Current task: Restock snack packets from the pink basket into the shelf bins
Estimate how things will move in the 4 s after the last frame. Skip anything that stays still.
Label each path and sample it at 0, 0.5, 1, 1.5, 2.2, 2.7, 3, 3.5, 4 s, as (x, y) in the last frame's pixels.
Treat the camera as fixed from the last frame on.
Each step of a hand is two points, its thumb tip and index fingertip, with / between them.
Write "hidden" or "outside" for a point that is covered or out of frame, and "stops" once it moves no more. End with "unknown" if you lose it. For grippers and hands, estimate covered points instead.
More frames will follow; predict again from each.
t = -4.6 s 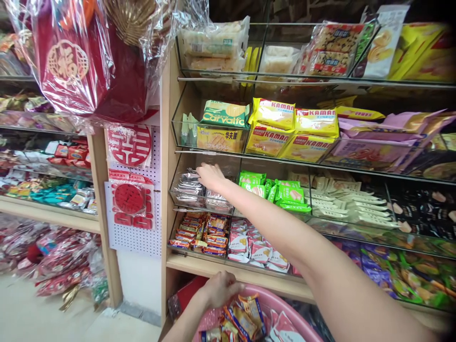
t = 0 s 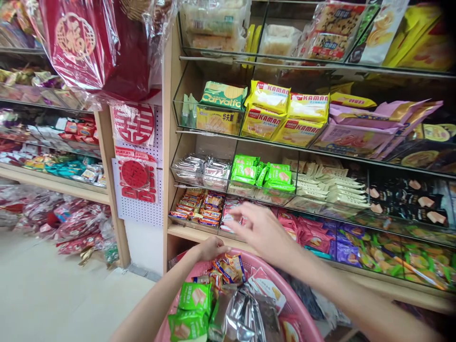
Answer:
pink plastic basket: hidden (234, 288) (226, 279) (237, 292) (237, 335) outside stops
silver and brown snack packet: hidden hidden hidden (196, 160) (282, 268) (302, 305) outside outside outside
right hand: (227, 221)/(227, 221) (197, 157)/(197, 151) (193, 160)/(195, 152) (201, 166)/(199, 150) (289, 262)/(274, 259) (307, 306)/(294, 294) (303, 340)/(293, 306) outside outside

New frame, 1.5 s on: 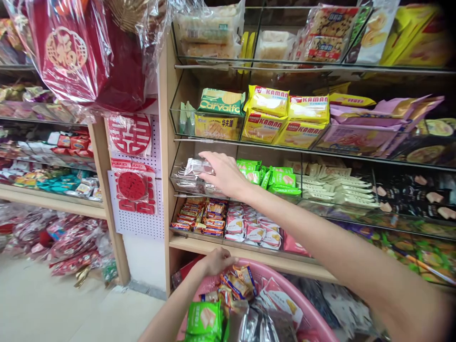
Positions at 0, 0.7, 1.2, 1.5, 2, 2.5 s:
pink plastic basket: (249, 309) outside outside outside outside outside
silver and brown snack packet: (197, 168) (299, 281) (327, 325) outside outside outside
right hand: (203, 175)/(200, 158) (305, 274)/(288, 271) (333, 327)/(315, 312) outside/(315, 326) outside outside

